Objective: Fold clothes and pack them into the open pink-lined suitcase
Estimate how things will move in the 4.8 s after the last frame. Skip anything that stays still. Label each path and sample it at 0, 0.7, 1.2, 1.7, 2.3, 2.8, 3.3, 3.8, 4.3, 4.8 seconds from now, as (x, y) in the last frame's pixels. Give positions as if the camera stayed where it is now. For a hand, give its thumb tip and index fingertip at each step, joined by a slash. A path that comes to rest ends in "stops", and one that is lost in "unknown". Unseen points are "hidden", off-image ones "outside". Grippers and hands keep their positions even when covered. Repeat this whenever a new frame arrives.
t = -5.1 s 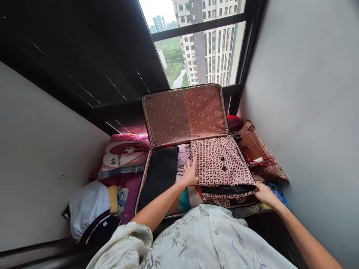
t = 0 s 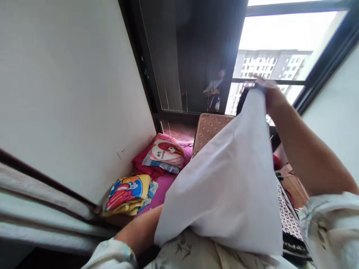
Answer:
white and navy jacket with striped hem: (227, 183) (223, 182) (221, 182) (219, 174) (220, 170) (210, 192) (216, 191) (217, 187) (214, 185) (217, 186)

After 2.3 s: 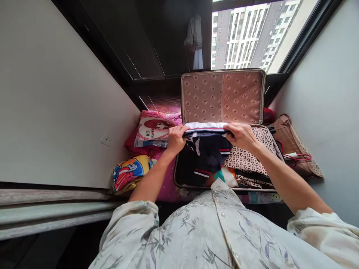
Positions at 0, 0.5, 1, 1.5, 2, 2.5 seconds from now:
white and navy jacket with striped hem: (206, 140) (200, 162) (204, 162) (207, 156) (205, 153) (209, 153)
left hand: (187, 138)/(192, 134) (196, 153)/(196, 153) (198, 149)/(198, 144) (202, 133)/(200, 119) (210, 167)/(211, 152) (210, 176)/(209, 161)
right hand: (227, 136)/(222, 133) (228, 141)/(228, 140) (225, 146)/(224, 145) (235, 129)/(240, 123) (219, 162)/(218, 151) (217, 142)/(220, 136)

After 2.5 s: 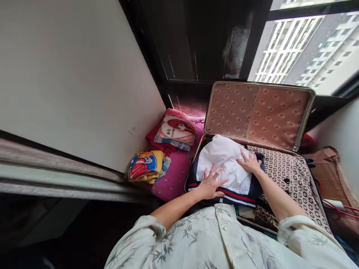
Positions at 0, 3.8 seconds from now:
blue and white plaid cloth: (173, 143) (218, 169)
pink cartoon girl pillowcase: (178, 129) (281, 188)
left hand: (223, 196)/(225, 179) (210, 154)/(202, 143)
right hand: (237, 159)/(241, 152) (308, 200)/(309, 186)

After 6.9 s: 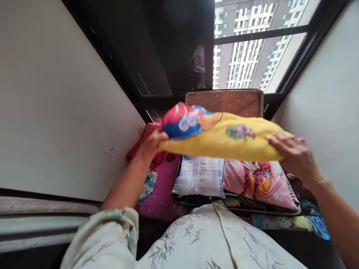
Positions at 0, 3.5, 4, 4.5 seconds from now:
black suitcase with pink lining: (224, 105) (241, 163) (238, 178) (245, 185)
left hand: (170, 133)/(173, 130) (176, 162)/(172, 161) (174, 181)/(172, 175) (172, 178)/(168, 172)
right hand: (274, 151)/(264, 140) (291, 166)/(291, 164) (289, 186)/(289, 180) (295, 183)/(297, 176)

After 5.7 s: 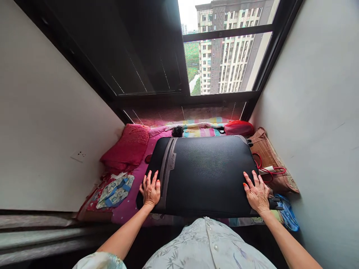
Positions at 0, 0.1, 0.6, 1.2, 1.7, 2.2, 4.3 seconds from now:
black suitcase with pink lining: (203, 173) (203, 173) (203, 173) (206, 174) (205, 175) (214, 147) (205, 114)
left hand: (157, 180)/(157, 172) (156, 180)/(157, 172) (155, 181)/(156, 172) (148, 183)/(144, 179) (140, 192)/(136, 191) (108, 154)/(112, 150) (195, 184)/(190, 164)
right hand: (245, 184)/(244, 172) (245, 184)/(244, 172) (245, 184)/(244, 171) (247, 184)/(245, 172) (258, 189)/(261, 179) (280, 149)/(285, 137) (233, 132)/(236, 131)

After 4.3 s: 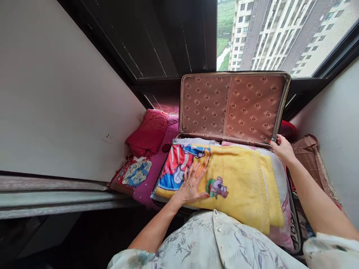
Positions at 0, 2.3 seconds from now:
yellow cartoon blanket: (222, 182) (116, 175)
black suitcase with pink lining: (231, 108) (191, 118)
left hand: (209, 196)/(206, 171) (117, 186)/(113, 184)
right hand: (268, 140)/(272, 140) (179, 187)/(185, 179)

